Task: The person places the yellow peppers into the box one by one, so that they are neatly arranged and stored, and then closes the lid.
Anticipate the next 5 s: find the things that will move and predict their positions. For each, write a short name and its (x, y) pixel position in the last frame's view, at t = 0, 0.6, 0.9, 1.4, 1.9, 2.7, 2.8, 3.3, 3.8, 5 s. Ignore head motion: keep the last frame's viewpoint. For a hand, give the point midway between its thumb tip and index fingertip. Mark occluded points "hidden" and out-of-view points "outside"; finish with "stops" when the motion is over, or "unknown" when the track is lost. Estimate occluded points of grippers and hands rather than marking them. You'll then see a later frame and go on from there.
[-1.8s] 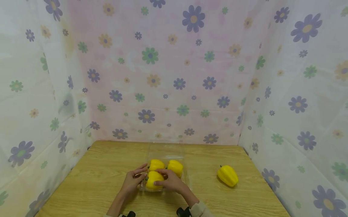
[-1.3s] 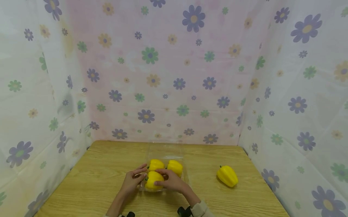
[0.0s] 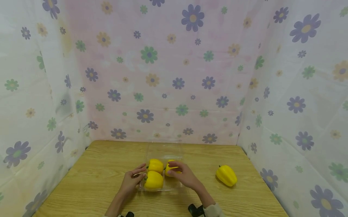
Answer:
right hand: (170, 168) (180, 167) (185, 167) (201, 167) (219, 165) (233, 169) (232, 171) (231, 172) (232, 173) (226, 176)

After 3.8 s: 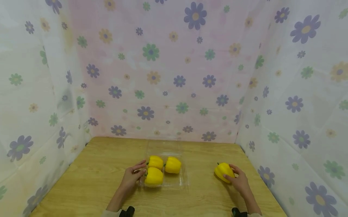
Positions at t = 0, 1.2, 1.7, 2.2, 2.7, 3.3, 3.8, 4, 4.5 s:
yellow bell pepper: (224, 172) (220, 174) (210, 171) (197, 165) (189, 168) (182, 169) (176, 169) (175, 169) (173, 171)
right hand: (230, 171) (225, 173) (216, 170) (204, 166) (196, 169) (190, 170) (184, 168) (183, 168) (180, 170)

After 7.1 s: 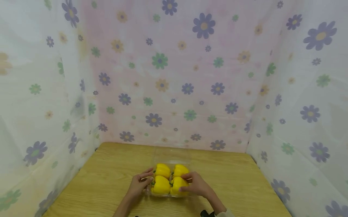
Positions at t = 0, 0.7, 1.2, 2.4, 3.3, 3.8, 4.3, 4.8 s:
right hand: (182, 185) (181, 184) (181, 181) (193, 164) (198, 158) (196, 159) stops

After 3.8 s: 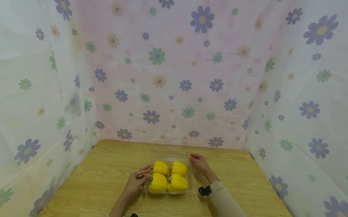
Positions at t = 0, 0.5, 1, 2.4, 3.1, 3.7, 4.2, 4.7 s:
clear plastic box with hinged lid: (169, 175) (169, 175) (169, 174) (169, 167) stops
right hand: (194, 156) (193, 156) (192, 154) (193, 145) (194, 145) (195, 147) (195, 150) (195, 152)

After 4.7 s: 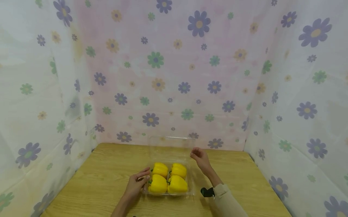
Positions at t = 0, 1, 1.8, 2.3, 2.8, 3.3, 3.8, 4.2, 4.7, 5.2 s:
clear plastic box with hinged lid: (169, 172) (169, 174) (169, 176) stops
left hand: (153, 174) (153, 175) (151, 173) (146, 168) (148, 168) (147, 174) (149, 182) stops
right hand: (194, 154) (195, 157) (196, 161) (197, 166) (195, 171) (196, 178) (194, 186) stops

